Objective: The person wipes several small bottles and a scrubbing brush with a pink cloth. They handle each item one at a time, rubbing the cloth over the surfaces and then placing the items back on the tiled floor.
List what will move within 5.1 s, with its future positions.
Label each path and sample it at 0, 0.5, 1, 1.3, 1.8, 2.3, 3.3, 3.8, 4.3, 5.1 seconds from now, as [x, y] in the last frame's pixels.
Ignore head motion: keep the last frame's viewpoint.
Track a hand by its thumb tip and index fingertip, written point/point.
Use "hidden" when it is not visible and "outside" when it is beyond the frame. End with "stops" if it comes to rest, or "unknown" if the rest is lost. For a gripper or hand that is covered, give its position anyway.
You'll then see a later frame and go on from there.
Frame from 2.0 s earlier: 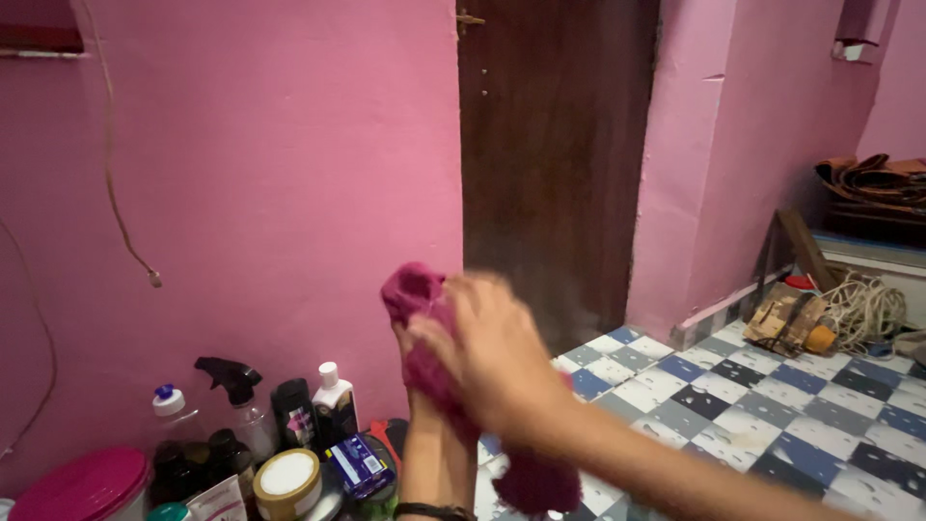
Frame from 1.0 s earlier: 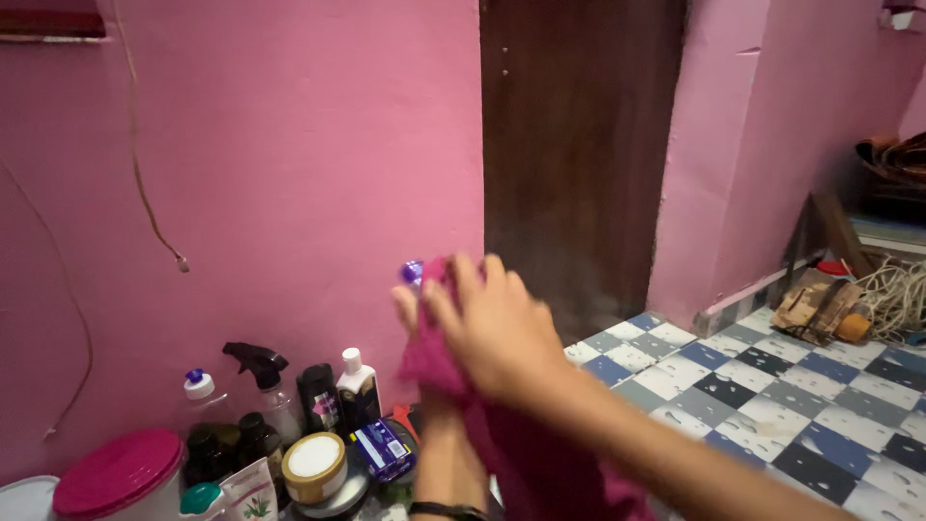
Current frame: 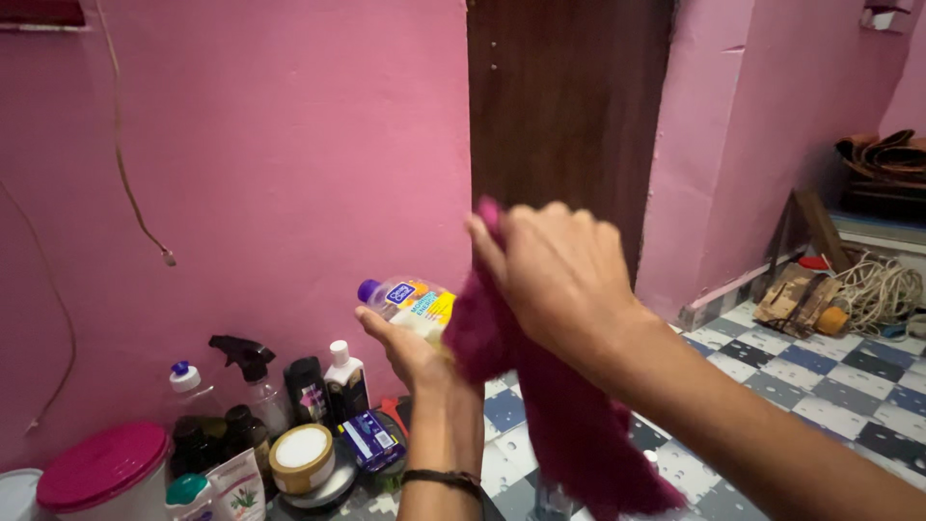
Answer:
pink cloth: [550, 384] [497, 371] [491, 370] [482, 404] [539, 324] [521, 422] [441, 311] [540, 415] [520, 369] [440, 425]
yellow bottle with purple cap: [415, 308] [415, 304] [415, 299] [416, 295] [449, 296] [436, 286] [408, 264] [451, 288] [404, 290] [320, 294]
left hand: [362, 319]/[420, 283] [435, 272]/[471, 255] [424, 266]/[492, 255] [371, 278]/[444, 267] [401, 277]/[457, 251] [418, 283]/[458, 257] [378, 294]/[448, 271] [399, 274]/[439, 256] [471, 284]/[505, 270] [303, 301]/[374, 285]
right hand: [473, 238]/[518, 263] [402, 221]/[416, 229] [447, 249]/[442, 229] [462, 361]/[477, 299] [511, 244]/[510, 232] [443, 252]/[444, 228] [412, 323]/[438, 264] [507, 275]/[506, 315] [448, 262]/[468, 213] [348, 334]/[389, 308]

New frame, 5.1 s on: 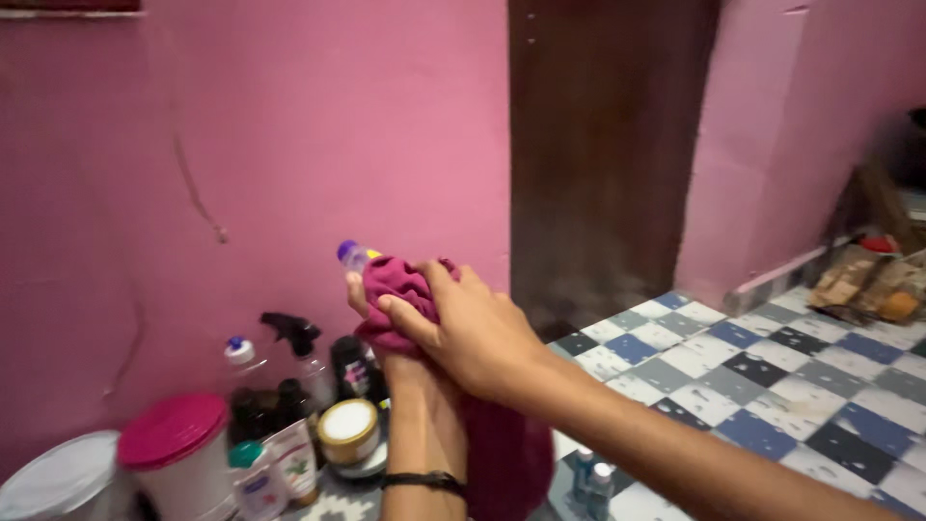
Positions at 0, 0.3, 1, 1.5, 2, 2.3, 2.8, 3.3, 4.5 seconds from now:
pink cloth: [477, 398] [398, 447] [385, 514] [383, 519] [387, 520] outside [403, 520] [509, 424] outside
yellow bottle with purple cap: [363, 265] [190, 342] [172, 519] [186, 507] outside [155, 519] [173, 513] [168, 483] [168, 483]
left hand: [344, 274]/[411, 261] [295, 291]/[300, 303] [211, 511]/[207, 473] [227, 503]/[213, 468] [232, 505]/[218, 473] [224, 481]/[203, 497] [229, 478]/[138, 493] [334, 351]/[292, 326] [591, 476]/[577, 451]
right hand: [388, 307]/[426, 283] [312, 363]/[352, 356] [327, 514]/[320, 478] outside/[330, 488] [340, 518]/[334, 484] [343, 520]/[339, 485] [360, 511]/[355, 480] [464, 377]/[462, 377] [599, 477]/[595, 466]

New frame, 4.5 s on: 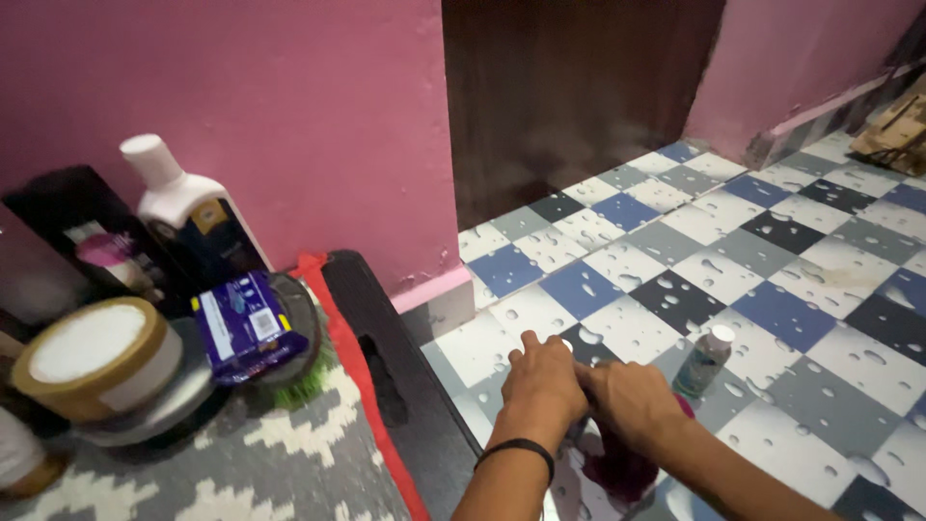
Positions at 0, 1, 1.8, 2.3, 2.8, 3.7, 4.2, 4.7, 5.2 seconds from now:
pink cloth: [625, 460] hidden hidden hidden hidden hidden hidden hidden [342, 424]

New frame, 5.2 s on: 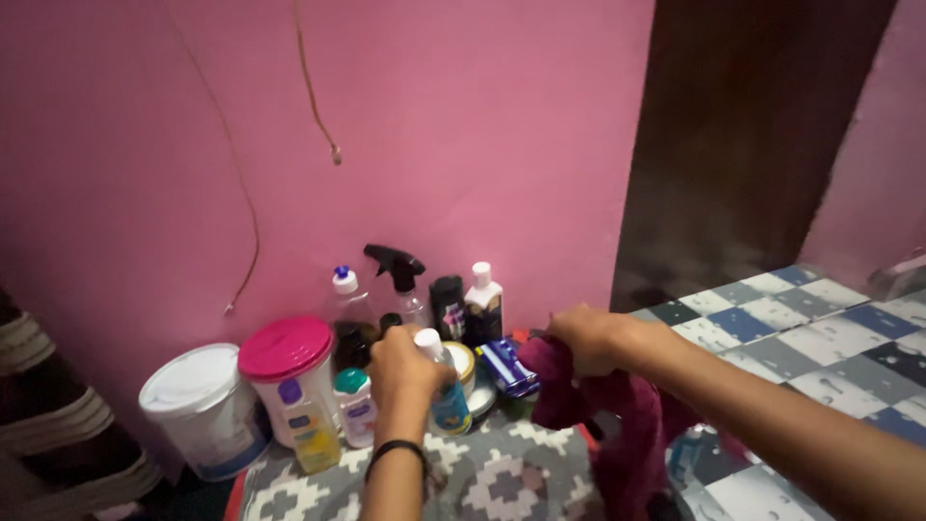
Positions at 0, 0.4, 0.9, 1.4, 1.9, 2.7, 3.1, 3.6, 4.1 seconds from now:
pink cloth: [611, 420] [580, 437] [595, 437] [752, 389] [883, 491] [816, 519] [815, 354] [850, 274] [835, 314]
small blue bottle with white cap: [444, 385] [427, 400] [420, 394] [412, 388] stops
small bottle with worn blue label and white cap: [828, 456] [828, 456] [828, 456] [828, 456] [828, 456] [796, 358] [780, 309] [905, 123] [890, 140]
left hand: [452, 372]/[431, 344] [423, 382]/[417, 371] [415, 373]/[403, 359] [630, 310]/[610, 263] [738, 413]/[732, 379] [754, 464]/[740, 423] [787, 331]/[754, 314] [766, 120]/[796, 142] [723, 136]/[767, 142]
right hand: [577, 387]/[554, 350] [546, 415]/[520, 376] [566, 397]/[538, 371] [741, 299]/[748, 298] [827, 409]/[856, 382] [789, 446]/[793, 433] [824, 272]/[801, 269] [817, 70]/[801, 45] [725, 101]/[688, 112]

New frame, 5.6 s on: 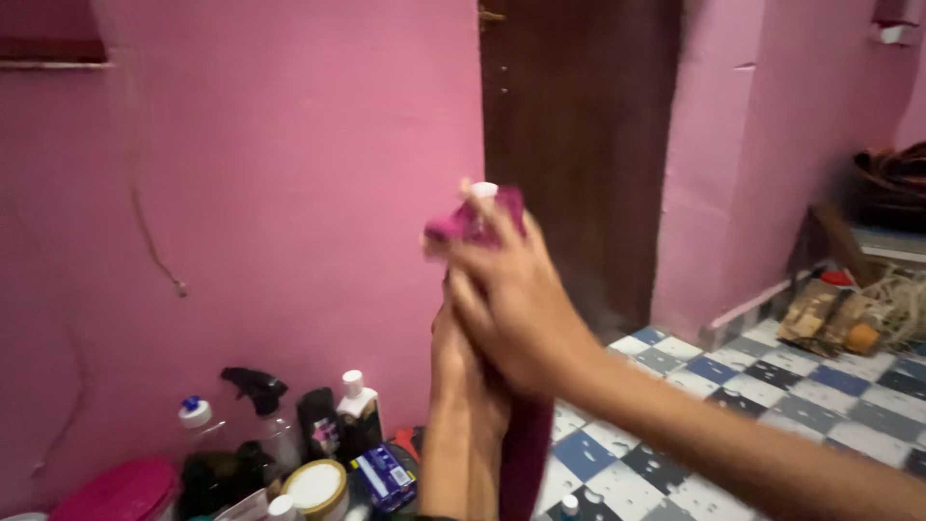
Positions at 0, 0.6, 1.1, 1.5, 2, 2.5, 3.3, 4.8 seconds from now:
pink cloth: [518, 398] [511, 293] [509, 284] [573, 406] [592, 396] [547, 366] [507, 310] [523, 397]
small bottle with worn blue label and white cap: [485, 232] [457, 270] [460, 260] [487, 233] hidden hidden [468, 265] [456, 281]
left hand: [451, 285]/[501, 277] [436, 293]/[498, 270] [459, 294]/[509, 259] [483, 283]/[516, 266] [498, 281]/[535, 265] [493, 279]/[539, 264] [465, 317]/[498, 287] [437, 308]/[511, 313]
right hand: [458, 277]/[435, 248] [474, 333]/[477, 264] [466, 318]/[472, 257] [490, 246]/[502, 194] [498, 203]/[492, 186] [482, 211]/[515, 188] [477, 299]/[508, 247] [499, 309]/[527, 329]

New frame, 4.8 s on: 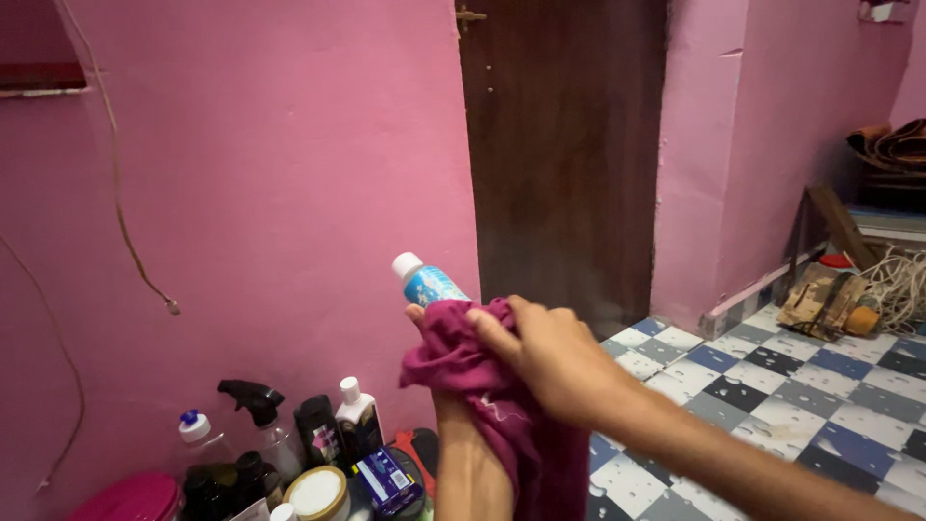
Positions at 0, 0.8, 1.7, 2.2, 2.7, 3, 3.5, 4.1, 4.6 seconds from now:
pink cloth: [506, 398] [572, 364] [550, 397] [551, 368] [566, 431] [471, 436] outside outside outside
small bottle with worn blue label and white cap: [431, 289] [478, 306] [465, 299] [471, 287] [465, 332] [327, 371] outside outside outside
left hand: [418, 315]/[491, 317] [488, 309]/[469, 295] [493, 295]/[474, 285] [490, 288]/[462, 277] [462, 339]/[456, 292] [335, 384]/[327, 331] outside/[239, 520] outside [421, 405]/[410, 374]
right hand: [479, 313]/[509, 330] [527, 236]/[528, 264] [475, 255]/[494, 242] [539, 217]/[545, 247] [443, 257]/[479, 263] [381, 295]/[418, 323] [363, 466]/[401, 451] [378, 502]/[418, 488] [508, 424]/[503, 408]

